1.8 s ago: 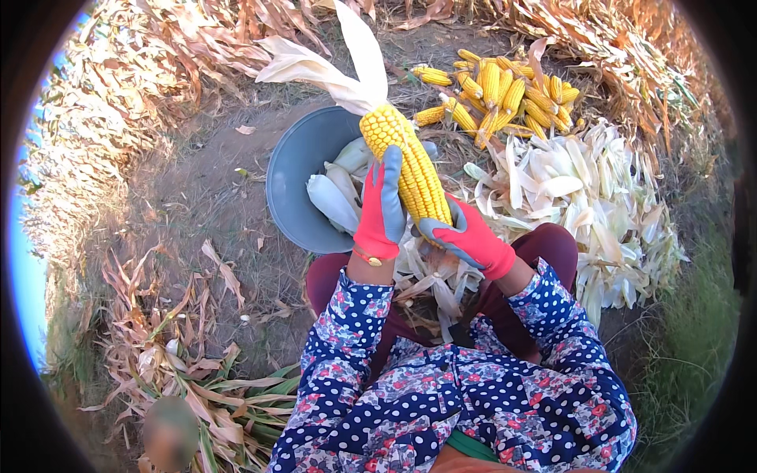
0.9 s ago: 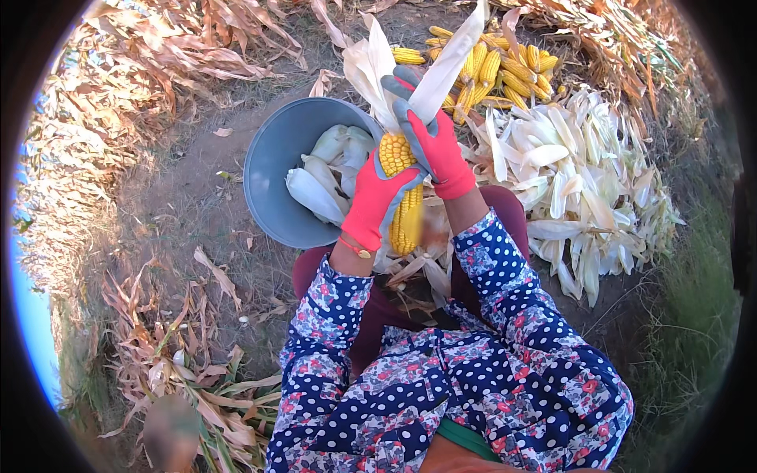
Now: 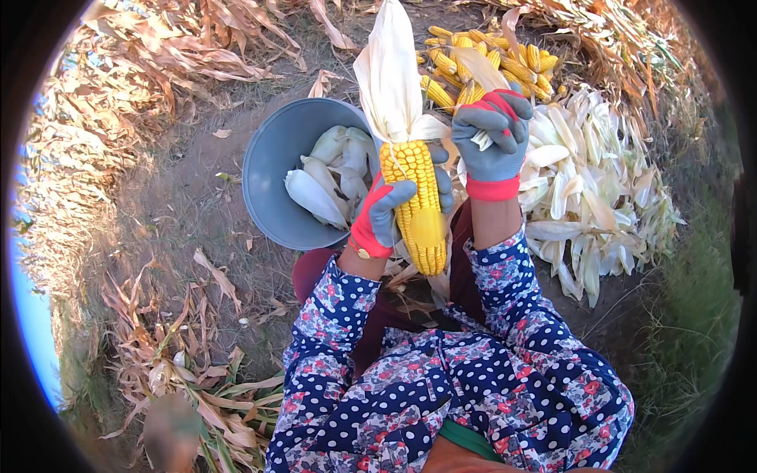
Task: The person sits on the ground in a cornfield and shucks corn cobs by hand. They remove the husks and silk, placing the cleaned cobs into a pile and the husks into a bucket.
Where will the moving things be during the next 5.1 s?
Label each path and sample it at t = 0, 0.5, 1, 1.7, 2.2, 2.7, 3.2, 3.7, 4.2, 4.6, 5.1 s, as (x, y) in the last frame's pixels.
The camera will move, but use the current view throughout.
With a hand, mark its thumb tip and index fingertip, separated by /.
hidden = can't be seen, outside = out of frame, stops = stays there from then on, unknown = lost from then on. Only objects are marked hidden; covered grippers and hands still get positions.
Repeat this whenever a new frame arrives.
yellow corn cob: (416, 206) (352, 173) (358, 163) (403, 189) (408, 197) (418, 198) (365, 186) (382, 180) (411, 198) (389, 188) (415, 197)
narrow white husk leaf: hidden hidden (372, 105) (460, 144) (460, 170) (534, 104) hidden hidden hidden hidden hidden
crumpled cream husk leaf: hidden hidden hidden hidden hidden hidden hidden (363, 42) (436, 63) (414, 153) (468, 122)
broad tan husk leaf: hidden hidden hidden hidden hidden hidden hidden hidden hidden (301, 66) (363, 58)
left hand: (409, 185)/(437, 155) (343, 154)/(351, 120) (359, 137)/(332, 121) (425, 165)/(396, 136) (438, 178)/(415, 148) (425, 170)/(425, 147) (312, 144)/(359, 121) (388, 148)/(379, 134) (425, 164)/(416, 151) (360, 135)/(383, 120) (424, 163)/(429, 148)
right hand: (519, 91)/(532, 121) (400, 172)/(385, 149) (372, 209)/(387, 159) (420, 145)/(432, 108) (439, 147)/(425, 131) (526, 115)/(505, 98) (390, 201)/(373, 198) (417, 160)/(412, 148) (437, 79)/(449, 64) (414, 143)/(401, 115) (453, 97)/(424, 118)

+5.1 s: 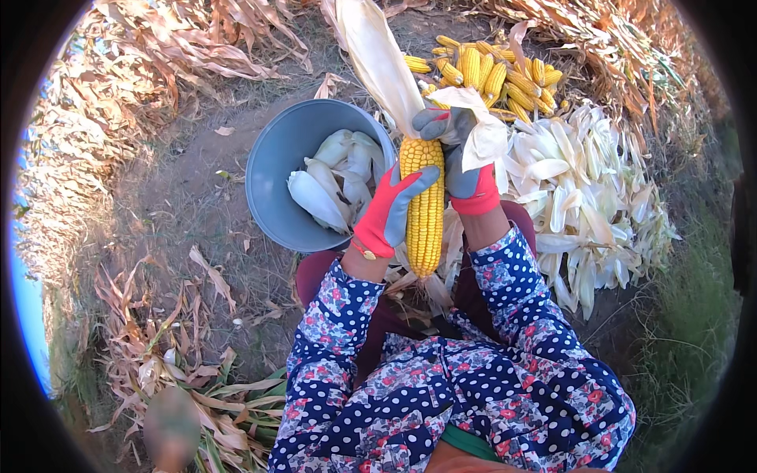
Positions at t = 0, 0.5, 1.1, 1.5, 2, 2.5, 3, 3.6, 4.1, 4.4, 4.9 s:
yellow corn cob: (422, 205) (419, 219) (446, 230) (398, 188) (399, 189) (434, 212) (437, 222) (389, 177) (447, 99) (475, 129) (491, 98)
crumpled cream husk leaf: (480, 132) (415, 157) (511, 115) hidden hidden hidden hidden hidden hidden hidden hidden
broad tan husk leaf: (378, 61) (373, 50) (308, 130) (301, 87) (370, 65) (523, 104) (528, 115) hidden hidden hidden hidden
left hand: (434, 172)/(438, 156) (402, 174)/(418, 166) (379, 184)/(435, 184) (370, 146)/(398, 146) (391, 145)/(403, 150) (461, 194)/(444, 163) (433, 190)/(458, 186) (339, 133)/(374, 133) (365, 142)/(360, 127) (333, 135)/(339, 123) (335, 133)/(349, 125)
right hand: (467, 107)/(437, 126) (418, 143)/(423, 109) (482, 109)/(487, 118) (629, 175)/(595, 131) (529, 118)/(506, 97) (476, 131)/(460, 119) (515, 124)/(515, 141) (448, 141)/(427, 127) (462, 103)/(436, 112) (477, 123)/(469, 135) (432, 101)/(414, 108)

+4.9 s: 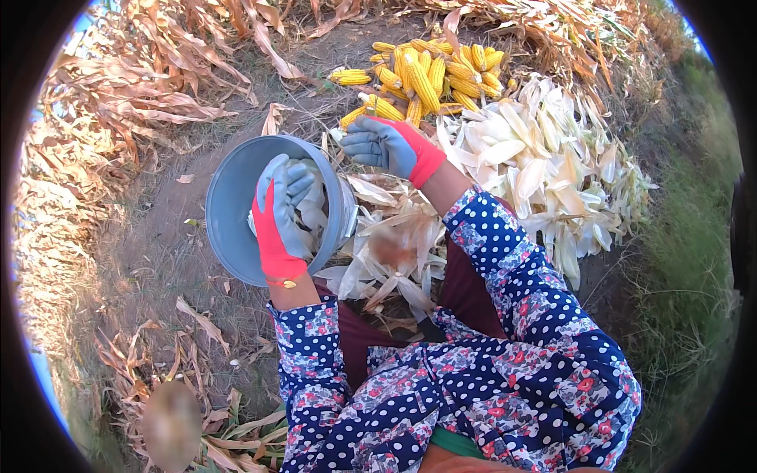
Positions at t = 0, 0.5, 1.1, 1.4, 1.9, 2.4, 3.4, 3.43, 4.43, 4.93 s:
corn ear in white husk: hidden hidden hidden hidden (256, 178) (322, 170) (375, 155) (377, 155) (241, 190) (278, 162)
left hand: (274, 170)/(288, 158) (227, 168)/(243, 167) (326, 196)/(307, 191) (315, 192)/(298, 188) (227, 176)/(240, 148) (251, 193)/(302, 138) (378, 189)/(380, 176) (379, 189)/(382, 176) (210, 194)/(255, 165) (302, 168)/(304, 151)
right hand: (365, 115)/(351, 126) (434, 79)/(412, 82) (417, 80)/(395, 83) (415, 77)/(391, 78) (373, 106)/(352, 117) (376, 137)/(364, 157) (396, 118)/(379, 129) (398, 119)/(381, 129) (374, 211)/(361, 224) (348, 184)/(341, 148)

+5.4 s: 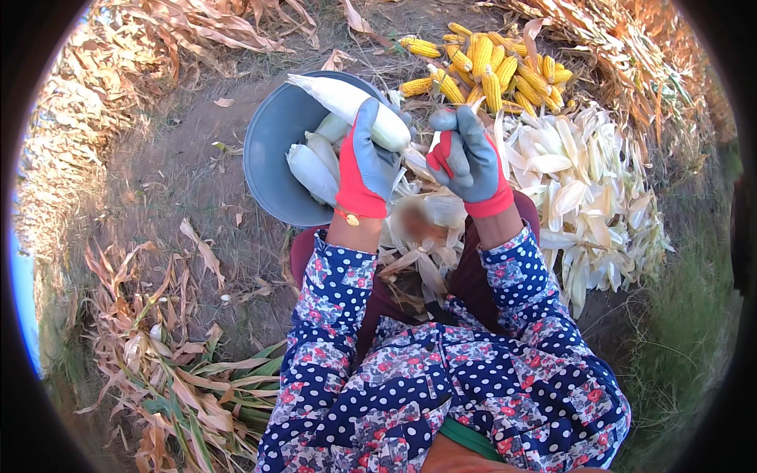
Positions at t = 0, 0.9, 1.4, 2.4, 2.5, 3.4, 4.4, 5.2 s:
corn ear in white husk: (354, 110) (447, 117) (462, 139) (441, 120) (431, 126) (340, 124) (388, 167) (395, 142)
left hand: (368, 104)/(386, 102) (447, 155)/(435, 120) (444, 143)/(446, 146) (434, 138)/(415, 105) (434, 140)/(411, 105) (281, 106)/(324, 91) (355, 99)/(422, 83) (333, 99)/(364, 103)
right hand: (470, 121)/(436, 132) (473, 107)/(462, 88) (501, 103)/(479, 102) (504, 118)/(490, 106) (497, 115)/(480, 108) (428, 162)/(420, 148) (435, 238)/(406, 208) (410, 184)/(402, 139)

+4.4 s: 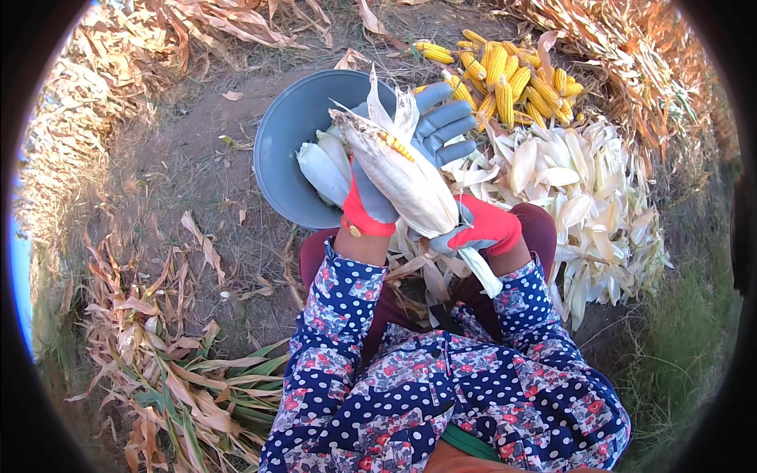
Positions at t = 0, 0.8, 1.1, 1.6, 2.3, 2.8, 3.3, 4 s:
corn ear in white husk: (403, 175) (411, 150) (453, 155) (482, 157) (557, 156) (460, 164) (453, 154) (466, 183)
left hand: (376, 104)/(442, 91) (351, 102)/(381, 108) (379, 108)/(404, 136) (457, 151)/(441, 124) (412, 130)/(409, 125) (433, 122)/(472, 137) (469, 165)/(451, 131) (460, 179)/(495, 189)
right hand: (446, 248)/(416, 216) (425, 194)/(417, 146) (466, 151)/(438, 140) (484, 147)/(473, 137) (584, 149)/(577, 137) (451, 178)/(479, 124) (502, 140)/(529, 117) (569, 122)/(577, 134)

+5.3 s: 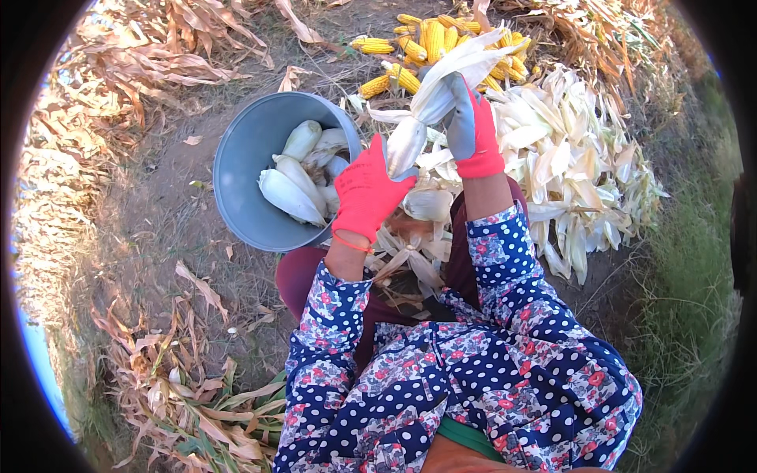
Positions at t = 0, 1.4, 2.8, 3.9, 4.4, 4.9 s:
corn ear in white husk: (400, 154) (384, 159) (449, 179) (409, 175) (363, 164) (343, 162)
left hand: (415, 177)/(373, 134) (351, 128)/(426, 157) (380, 154)/(398, 171) (430, 154)/(412, 130) (326, 122)/(352, 118) (283, 125)/(320, 117)
right hand: (457, 75)/(432, 72) (424, 88)/(384, 89) (444, 91)/(413, 95) (429, 110)/(406, 108) (440, 110)/(411, 95) (393, 211)/(397, 186)

